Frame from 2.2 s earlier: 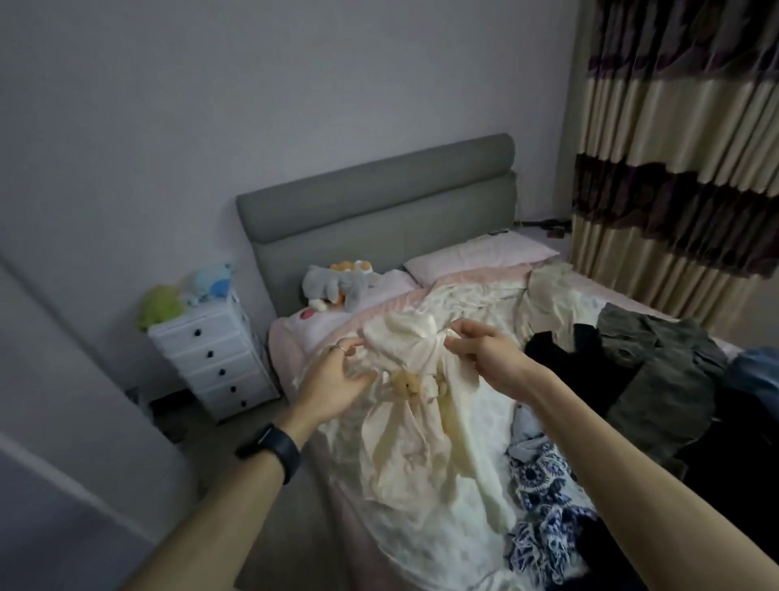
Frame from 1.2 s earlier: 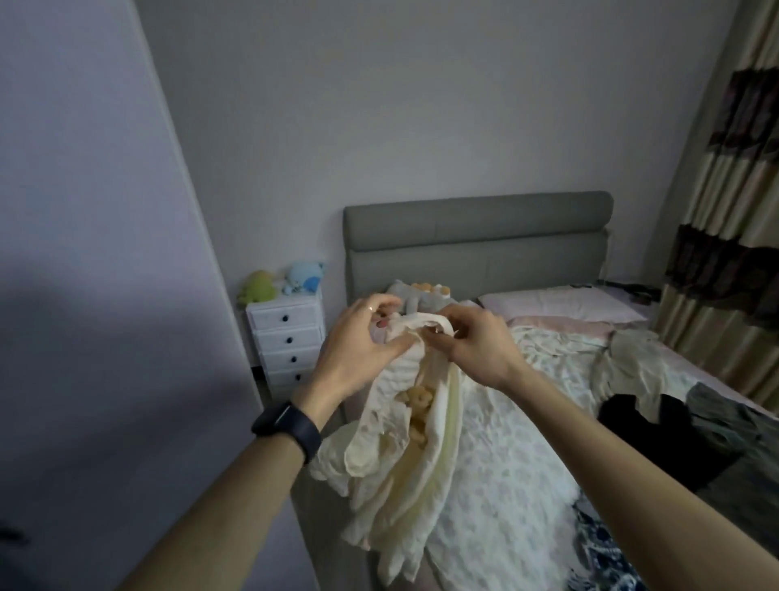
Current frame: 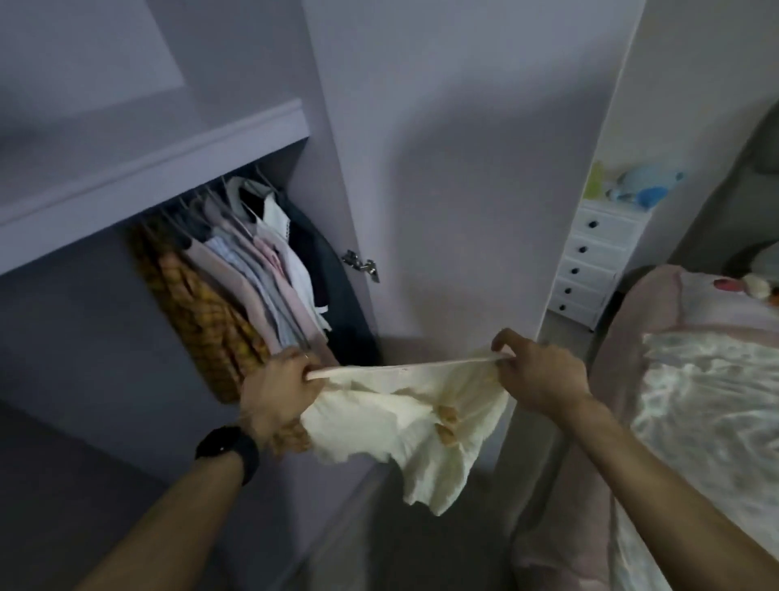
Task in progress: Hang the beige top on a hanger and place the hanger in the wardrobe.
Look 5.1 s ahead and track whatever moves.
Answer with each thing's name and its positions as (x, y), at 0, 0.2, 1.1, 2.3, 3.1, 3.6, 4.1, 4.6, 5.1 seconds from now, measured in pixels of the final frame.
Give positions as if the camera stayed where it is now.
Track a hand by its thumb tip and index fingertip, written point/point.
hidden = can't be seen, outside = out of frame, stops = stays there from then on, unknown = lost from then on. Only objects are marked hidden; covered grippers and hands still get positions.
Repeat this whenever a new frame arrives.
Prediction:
beige top: (408, 420) (368, 404) (228, 415) outside outside outside outside outside (221, 517)
white wire hanger: hidden hidden hidden hidden outside outside outside (60, 414) (66, 407)
left hand: (318, 376)/(323, 370) (275, 377)/(279, 374) (124, 392)/(128, 394) outside outside outside outside outside (108, 466)/(104, 472)
right hand: (503, 357)/(496, 345) (457, 330)/(438, 331) (266, 331)/(280, 333) outside outside outside outside (134, 399)/(182, 392) (200, 378)/(251, 383)

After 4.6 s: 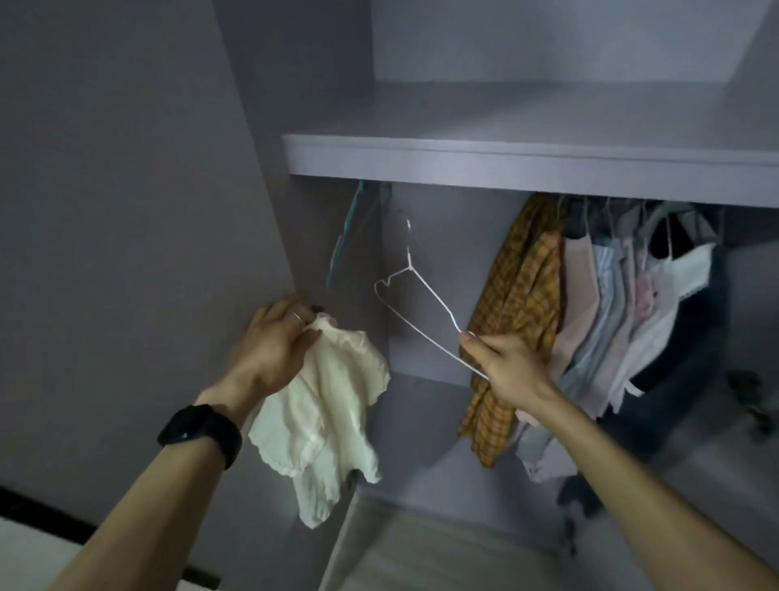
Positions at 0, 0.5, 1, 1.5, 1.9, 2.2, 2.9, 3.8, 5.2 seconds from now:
beige top: (326, 408) (429, 477) (450, 476) (413, 446) (410, 453) (416, 460) (438, 468) (405, 438) (454, 380)
white wire hanger: (424, 305) (440, 315) (506, 351) (455, 385) (497, 379) (518, 393) (554, 449) (563, 317) (488, 263)
left hand: (314, 324)/(313, 322) (415, 363)/(408, 363) (453, 403)/(456, 394) (428, 374)/(417, 379) (331, 372)/(337, 379) (349, 396)/(330, 411) (364, 415)/(358, 413) (477, 318)/(469, 328) (362, 235)/(359, 239)
right hand: (460, 335)/(490, 366) (528, 384)/(557, 432) (522, 302)/(534, 340) (439, 379)/(442, 380) (481, 346)/(479, 354) (500, 354)/(497, 359) (541, 407)/(537, 409) (601, 332)/(602, 343) (497, 231)/(522, 255)

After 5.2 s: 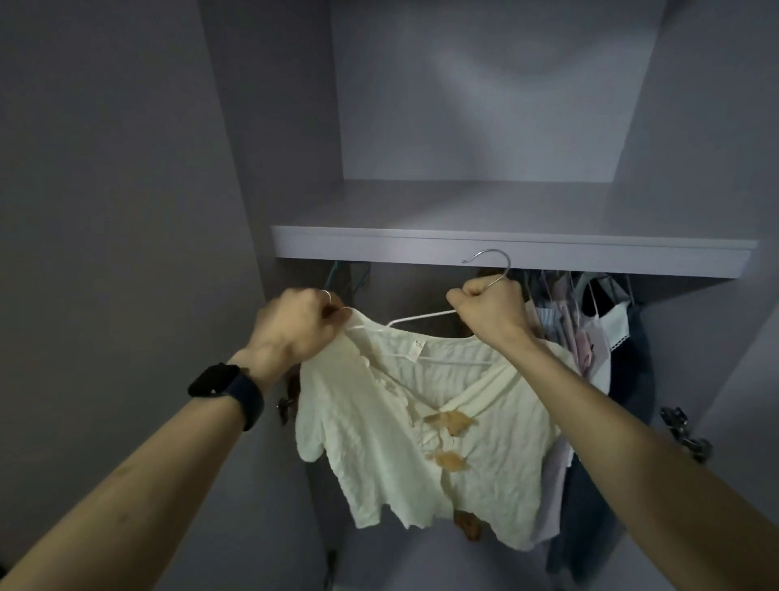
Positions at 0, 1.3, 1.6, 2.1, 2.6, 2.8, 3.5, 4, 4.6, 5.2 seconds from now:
beige top: (432, 426) (391, 464) (407, 453) (384, 455) (380, 482) (381, 482) (406, 469) (454, 495) (471, 478) (441, 483)
white wire hanger: (450, 323) (410, 349) (392, 342) (385, 349) (397, 376) (392, 371) (421, 371) (445, 374) (455, 380) (447, 378)
left hand: (346, 305)/(342, 309) (414, 338)/(402, 359) (398, 324)/(386, 347) (390, 329)/(384, 345) (402, 359)/(390, 373) (396, 350)/(385, 366) (426, 360)/(418, 371) (396, 364)/(376, 347) (399, 394)/(393, 408) (380, 362)/(378, 365)
right hand: (454, 297)/(476, 315) (470, 341)/(464, 342) (499, 379)/(494, 370) (491, 359)/(492, 353) (458, 374)/(451, 370) (447, 395)/(438, 387) (457, 392)/(456, 393) (477, 400)/(482, 409) (493, 399)/(497, 404) (489, 398)/(491, 404)

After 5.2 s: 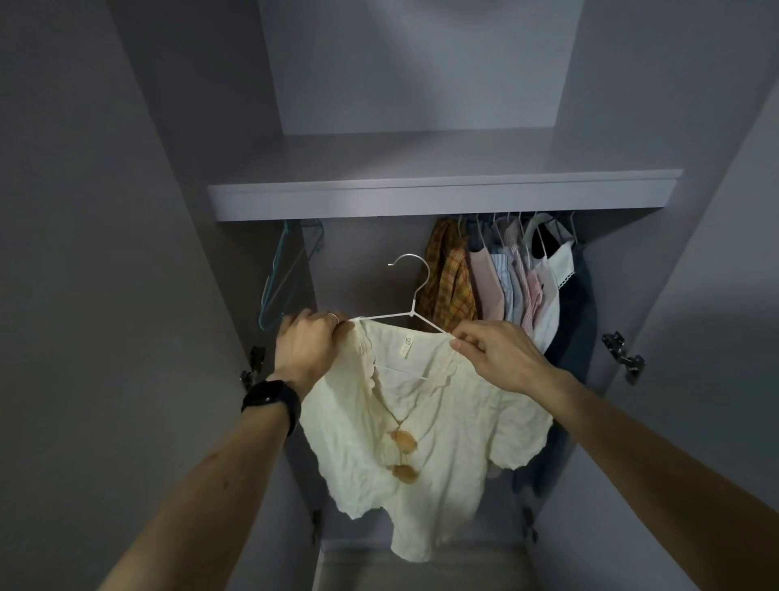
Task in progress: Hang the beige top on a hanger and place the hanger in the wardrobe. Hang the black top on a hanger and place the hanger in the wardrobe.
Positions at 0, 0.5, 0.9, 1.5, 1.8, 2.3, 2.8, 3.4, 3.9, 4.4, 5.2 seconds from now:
beige top: (414, 426) (420, 384) (408, 358) (404, 331) (415, 326) (421, 287) (499, 332) stops
white wire hanger: (410, 327) (406, 298) (408, 277) (434, 241) (441, 235) (445, 225) (445, 225) hidden hidden hidden hidden
left hand: (343, 319)/(341, 324) (342, 240)/(328, 187) (360, 214)/(344, 175) (356, 213)/(342, 176) (357, 212)/(345, 176) (364, 222)/(344, 178) (453, 357)/(446, 321) (639, 569)/(666, 553) outside unknown
right hand: (452, 340)/(454, 346) (436, 316)/(440, 322) (419, 300)/(422, 306) (436, 246)/(443, 253) (440, 247)/(453, 251) (437, 253)/(432, 249) (516, 366)/(508, 358) outside unknown

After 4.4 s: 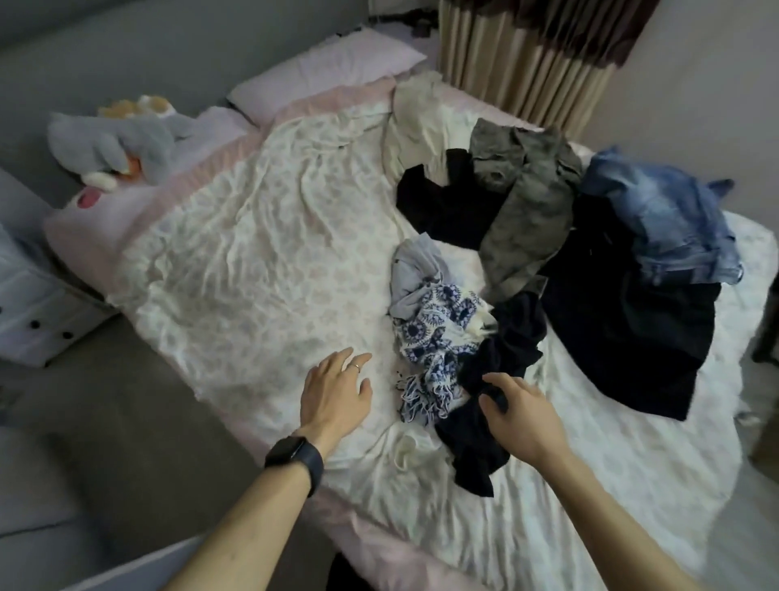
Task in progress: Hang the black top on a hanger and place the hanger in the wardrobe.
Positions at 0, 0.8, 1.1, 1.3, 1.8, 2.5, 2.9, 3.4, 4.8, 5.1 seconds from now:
black top: (493, 384) (487, 385) (470, 375) (429, 334) (70, 369) outside hidden hidden hidden hidden
left hand: (366, 376)/(367, 349) (385, 373)/(381, 358) (452, 354)/(445, 299) (392, 272)/(397, 272) outside unknown
right hand: (483, 396)/(486, 376) (502, 366)/(504, 368) (482, 337)/(489, 336) (446, 252)/(449, 244) (221, 165)/(231, 194) unknown

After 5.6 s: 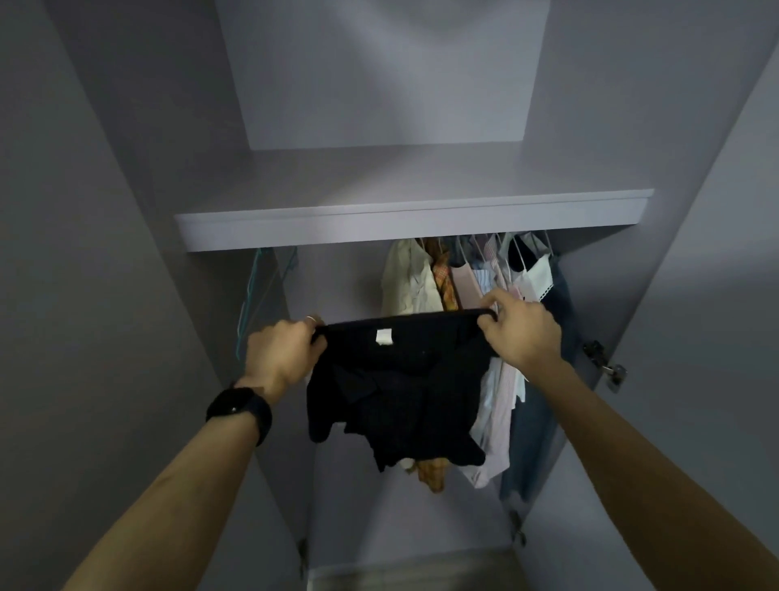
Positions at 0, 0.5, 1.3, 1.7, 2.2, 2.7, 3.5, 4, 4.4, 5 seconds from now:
black top: (402, 384) (392, 437) (366, 428) (358, 493) (247, 476) (220, 474) (228, 476) (231, 469) (276, 478) (390, 523)
teal plastic hanger: (252, 302) (252, 302) (252, 302) (252, 302) (252, 302) (256, 286) (283, 275) (309, 311) (352, 369) (378, 379)
left hand: (322, 333)/(320, 322) (301, 369)/(303, 372) (335, 379)/(317, 356) (319, 410)/(310, 395) (189, 420)/(189, 402) (173, 390)/(169, 362) (182, 393)/(174, 379) (182, 401)/(176, 389) (247, 423)/(237, 403) (350, 450)/(366, 434)
right hand: (486, 317)/(486, 309) (452, 368)/(450, 380) (362, 367)/(359, 363) (334, 413)/(324, 408) (286, 358)/(282, 349) (231, 340)/(244, 338) (284, 293)/(292, 305) (320, 349)/(321, 376) (378, 405)/(403, 435) (436, 463)/(448, 486)

